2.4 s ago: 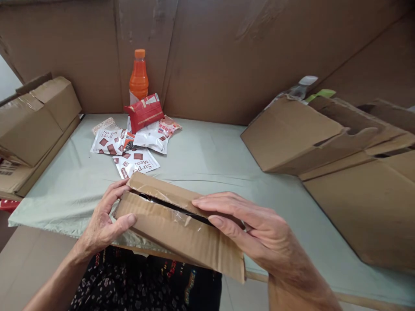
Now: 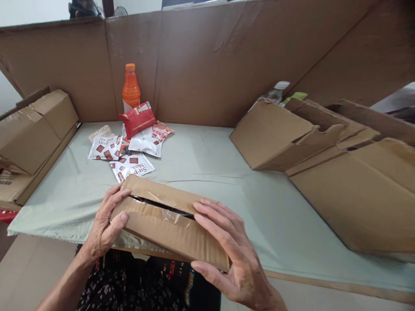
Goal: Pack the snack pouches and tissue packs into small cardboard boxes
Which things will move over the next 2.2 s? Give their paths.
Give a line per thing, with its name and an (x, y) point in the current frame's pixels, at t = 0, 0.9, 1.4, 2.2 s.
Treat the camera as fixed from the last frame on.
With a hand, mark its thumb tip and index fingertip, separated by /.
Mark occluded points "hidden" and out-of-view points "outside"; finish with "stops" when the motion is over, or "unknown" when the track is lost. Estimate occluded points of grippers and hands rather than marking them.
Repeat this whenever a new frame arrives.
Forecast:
taped small cardboard box: (172, 220) (173, 218) (177, 217) (241, 212)
left hand: (126, 212)/(130, 192) (128, 206)/(132, 188) (130, 204)/(134, 187) (188, 197)/(192, 176)
right hand: (194, 254)/(195, 216) (190, 247)/(192, 215) (194, 243)/(197, 214) (261, 245)/(281, 206)

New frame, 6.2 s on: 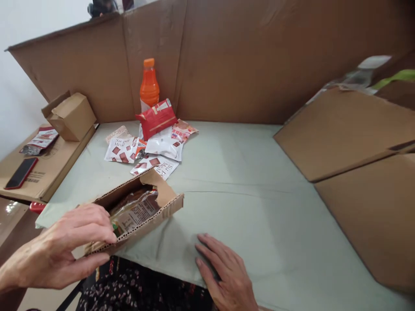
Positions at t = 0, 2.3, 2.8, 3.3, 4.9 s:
taped small cardboard box: (375, 226) (375, 226) (375, 226) outside (126, 201)
small cardboard box with raised flaps: (133, 212) (46, 156) hidden hidden (44, 152)
left hand: (104, 250)/(117, 247) (48, 166)/(17, 159) unknown
right hand: (201, 258)/(196, 247) (114, 209)/(108, 200) (275, 201)/(266, 185) outside (143, 200)/(141, 176)

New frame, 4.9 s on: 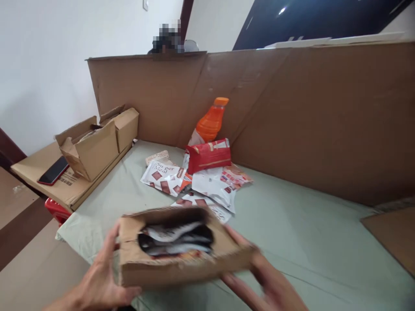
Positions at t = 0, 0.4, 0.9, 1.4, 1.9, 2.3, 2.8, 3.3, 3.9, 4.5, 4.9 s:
taped small cardboard box: (182, 246) (117, 167) (127, 156) (130, 156) (136, 146) (138, 137) (139, 133) stops
open cardboard box with torn flaps: (394, 238) (394, 238) (394, 238) (394, 238) (394, 238) (394, 238) (394, 238) (394, 238) outside outside outside
white Super Meal pouch: (163, 179) (163, 179) (163, 179) (163, 179) (163, 179) (163, 179) (170, 174) (202, 197) (215, 200) stops
left hand: (135, 284)/(121, 221) (122, 204)/(103, 185) (125, 182)/(112, 166) (124, 161)/(125, 154) (130, 148)/(132, 142) (133, 143)/(136, 137) (142, 180)/(143, 170) (160, 196)/(160, 185) (174, 200)/(166, 188) (201, 231)/(193, 211) (266, 307)/(224, 221)
right hand: (202, 252)/(199, 216) (135, 171)/(132, 163) (144, 170)/(140, 166) (133, 156)/(136, 149) (137, 147)/(142, 140) (135, 137)/(139, 133) (154, 180)/(154, 175) (192, 193)/(192, 187) outside unknown

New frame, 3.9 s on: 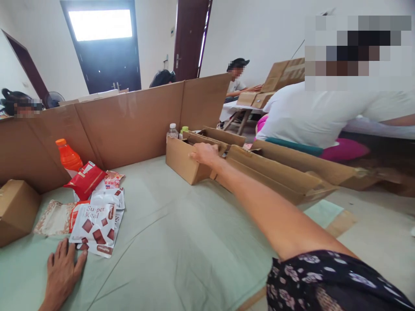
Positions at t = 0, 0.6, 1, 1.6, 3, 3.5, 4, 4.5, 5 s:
open cardboard box with torn flaps: (191, 159) (180, 245) (147, 300) (147, 303) (139, 294) (128, 301) stops
orange and beige Three Squirrels pouch: (58, 218) (58, 218) (58, 218) (58, 218) (58, 218) (58, 218) (80, 224) (79, 231) (76, 229)
white Super Meal pouch: (96, 227) (96, 227) (96, 227) (96, 227) (96, 227) (119, 219) (128, 216) stops
left hand: (81, 253)/(75, 245) (89, 274)/(84, 257) outside/(83, 257) outside/(76, 286) outside outside (55, 224)/(52, 224) (58, 228)/(57, 229) (56, 226)/(59, 225)
right hand: (186, 149)/(193, 153) (221, 281)/(231, 290) outside outside (131, 219)/(134, 220) (128, 204)/(131, 200) (136, 199)/(138, 197) (135, 199)/(135, 199) (135, 200)/(135, 199)

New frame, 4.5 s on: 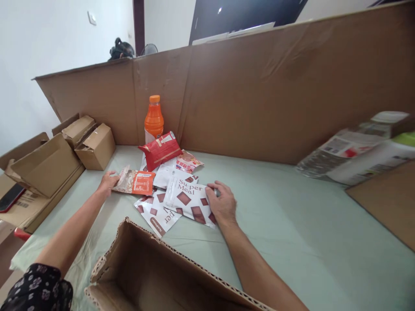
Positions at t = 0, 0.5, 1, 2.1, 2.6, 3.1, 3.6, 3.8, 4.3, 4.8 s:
open cardboard box with torn flaps: (165, 275) (165, 275) (165, 275) (165, 275) (189, 295) (189, 273) (178, 255) (179, 267) (177, 279) (186, 281)
orange and beige Three Squirrels pouch: (134, 182) (134, 180) (97, 169) hidden (200, 250) (159, 264) (172, 283) (179, 293) stops
white Super Meal pouch: (191, 199) (190, 198) (186, 206) (186, 206) (186, 206) (186, 206) (186, 206) (186, 206) (189, 193) (188, 198)
left hand: (121, 171)/(120, 172) (122, 169)/(123, 170) (79, 176)/(71, 168) unknown
right hand: (207, 187)/(206, 186) (206, 188)/(205, 186) (223, 174)/(225, 165) unknown

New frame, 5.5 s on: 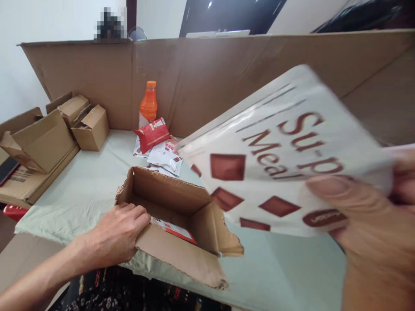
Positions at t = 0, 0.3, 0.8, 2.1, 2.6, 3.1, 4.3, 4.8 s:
open cardboard box with torn flaps: (174, 225) (173, 226) (174, 226) (177, 203) (177, 202) (175, 205) (173, 222) (173, 227)
white Super Meal pouch: (279, 164) (182, 213) (158, 215) (169, 217) stops
white Super Meal pouch: (165, 157) (165, 157) (165, 157) (165, 157) (168, 153) (164, 159) hidden (156, 209)
left hand: (128, 236)/(143, 232) (132, 238)/(145, 230) (130, 236)/(146, 225) (147, 211)/(154, 213) (147, 210)/(155, 211) (151, 216)/(156, 209) (133, 231)/(150, 220) (132, 244)/(146, 233)
right hand: (278, 183)/(284, 172) (193, 213)/(192, 221) (177, 216)/(168, 222) (173, 171)/(167, 161) (175, 165)/(170, 159) (166, 170)/(165, 165) unknown

